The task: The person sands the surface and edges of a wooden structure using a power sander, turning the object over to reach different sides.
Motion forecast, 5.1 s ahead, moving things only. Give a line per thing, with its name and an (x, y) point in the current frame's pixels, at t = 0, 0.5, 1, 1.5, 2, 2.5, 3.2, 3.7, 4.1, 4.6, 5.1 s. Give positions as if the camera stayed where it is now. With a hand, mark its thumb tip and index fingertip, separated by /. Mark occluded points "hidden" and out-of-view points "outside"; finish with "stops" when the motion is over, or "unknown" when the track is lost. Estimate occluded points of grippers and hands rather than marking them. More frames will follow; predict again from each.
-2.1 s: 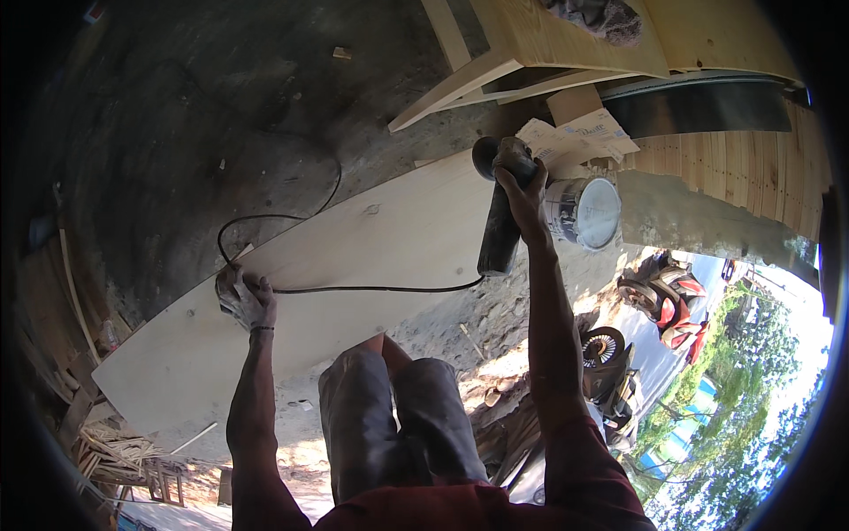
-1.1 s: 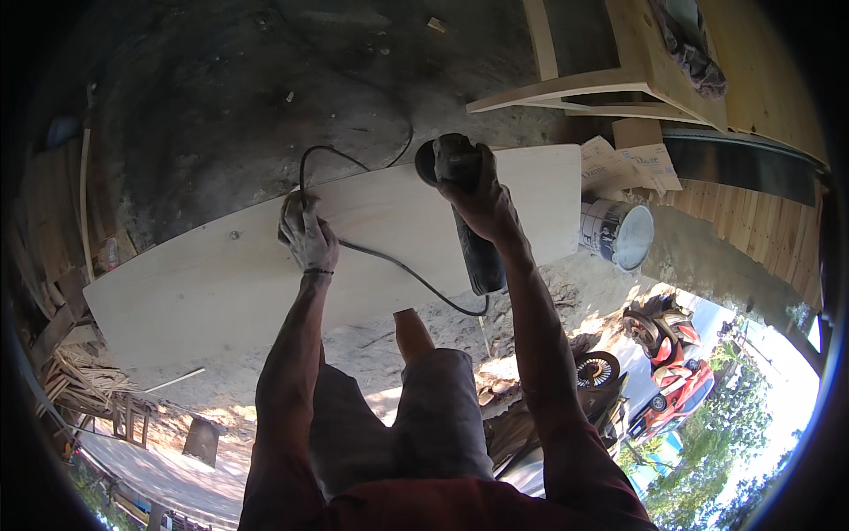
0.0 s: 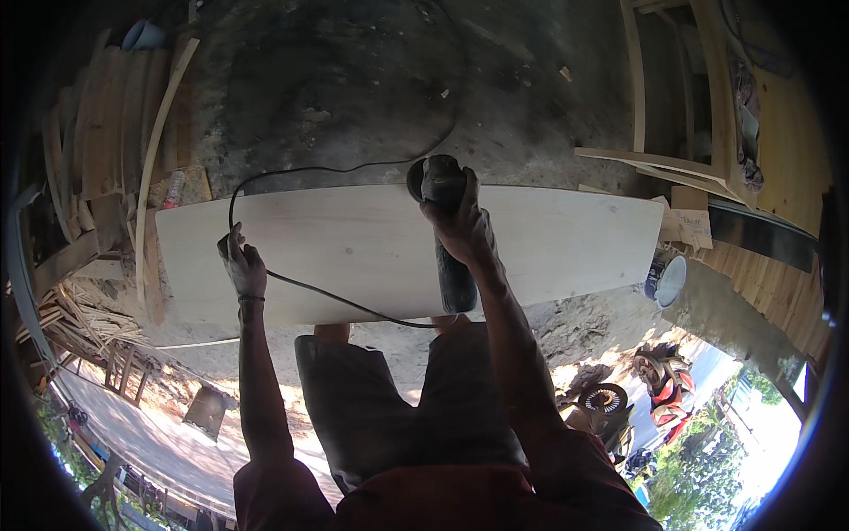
black power sander: (447, 230) (285, 242) (179, 247) (156, 256) (206, 243) (207, 261) (171, 249) (308, 238) (488, 236) (507, 241) (405, 232)
black power cord: (236, 239) (158, 250) (142, 274) (139, 290) (159, 284) (121, 260) (108, 269) (160, 242) (270, 226) (325, 248) (251, 253)
left hand: (245, 251)/(237, 223) (166, 253)/(155, 231) (146, 278)/(144, 263) (143, 295)/(141, 280) (168, 290)/(161, 278) (128, 270)/(122, 253) (112, 282)/(113, 268) (167, 264)/(169, 245) (277, 255)/(285, 235) (327, 273)/(338, 255) (258, 278)/(265, 259)
right hand: (426, 207)/(469, 170) (266, 223)/(304, 174) (165, 240)/(184, 191) (148, 256)/(156, 208) (193, 237)/(219, 186) (192, 252)/(222, 204) (157, 245)/(179, 198) (293, 226)/(338, 186) (477, 216)/(520, 195) (499, 221)/(537, 202) (384, 235)/(435, 192)

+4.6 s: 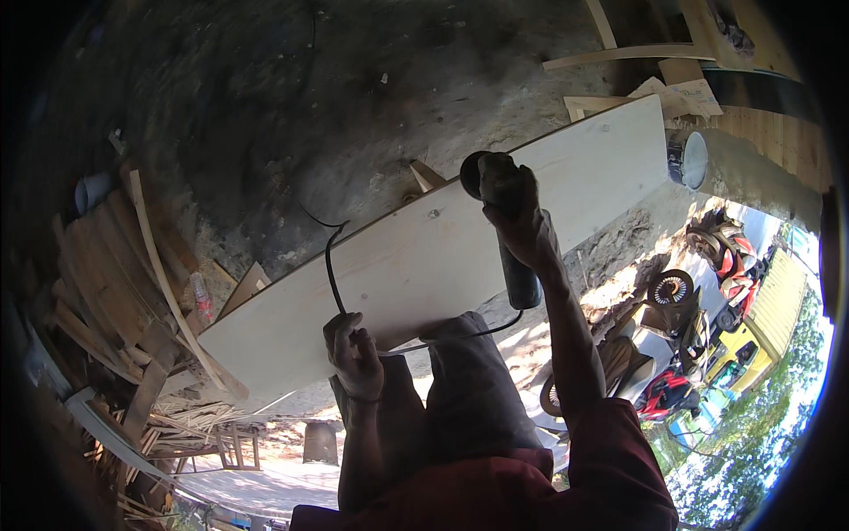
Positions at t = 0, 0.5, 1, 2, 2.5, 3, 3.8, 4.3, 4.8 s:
black power sander: (507, 226) (405, 265) (413, 264) (586, 184) (565, 191) (538, 199) (535, 197) (603, 194) (591, 195)
black power cord: (342, 313) (287, 344) (307, 338) (391, 323) (395, 318) (399, 315) (401, 314) (410, 293) (430, 289)
left hand: (355, 332)/(355, 315) (303, 359)/(301, 344) (321, 354)/(319, 339) (414, 333)/(414, 322) (415, 330)/(416, 318) (418, 325)/(418, 313) (421, 324)/(423, 314) (430, 307)/(426, 288) (446, 297)/(410, 263)
right hand: (490, 211)/(523, 169) (387, 275)/(414, 214) (396, 268)/(425, 210) (571, 165)/(599, 134) (552, 179)/(575, 142) (525, 198)/(551, 154) (522, 201)/(546, 153) (592, 180)/(617, 152) (578, 196)/(604, 159)

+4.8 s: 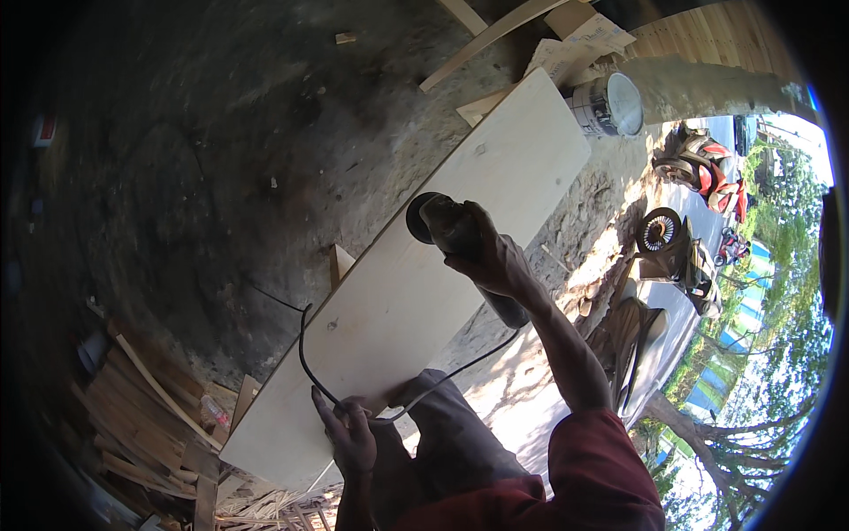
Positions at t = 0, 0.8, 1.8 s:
black power sander: (467, 252) (537, 171) (252, 462)
black power cord: (337, 402) (392, 339) (250, 475)
left hand: (351, 405)/(315, 385) (413, 354)/(388, 332) (328, 453)/(328, 441)
right hand: (451, 262)/(472, 202) (536, 150)/(541, 131) (252, 467)/(218, 437)

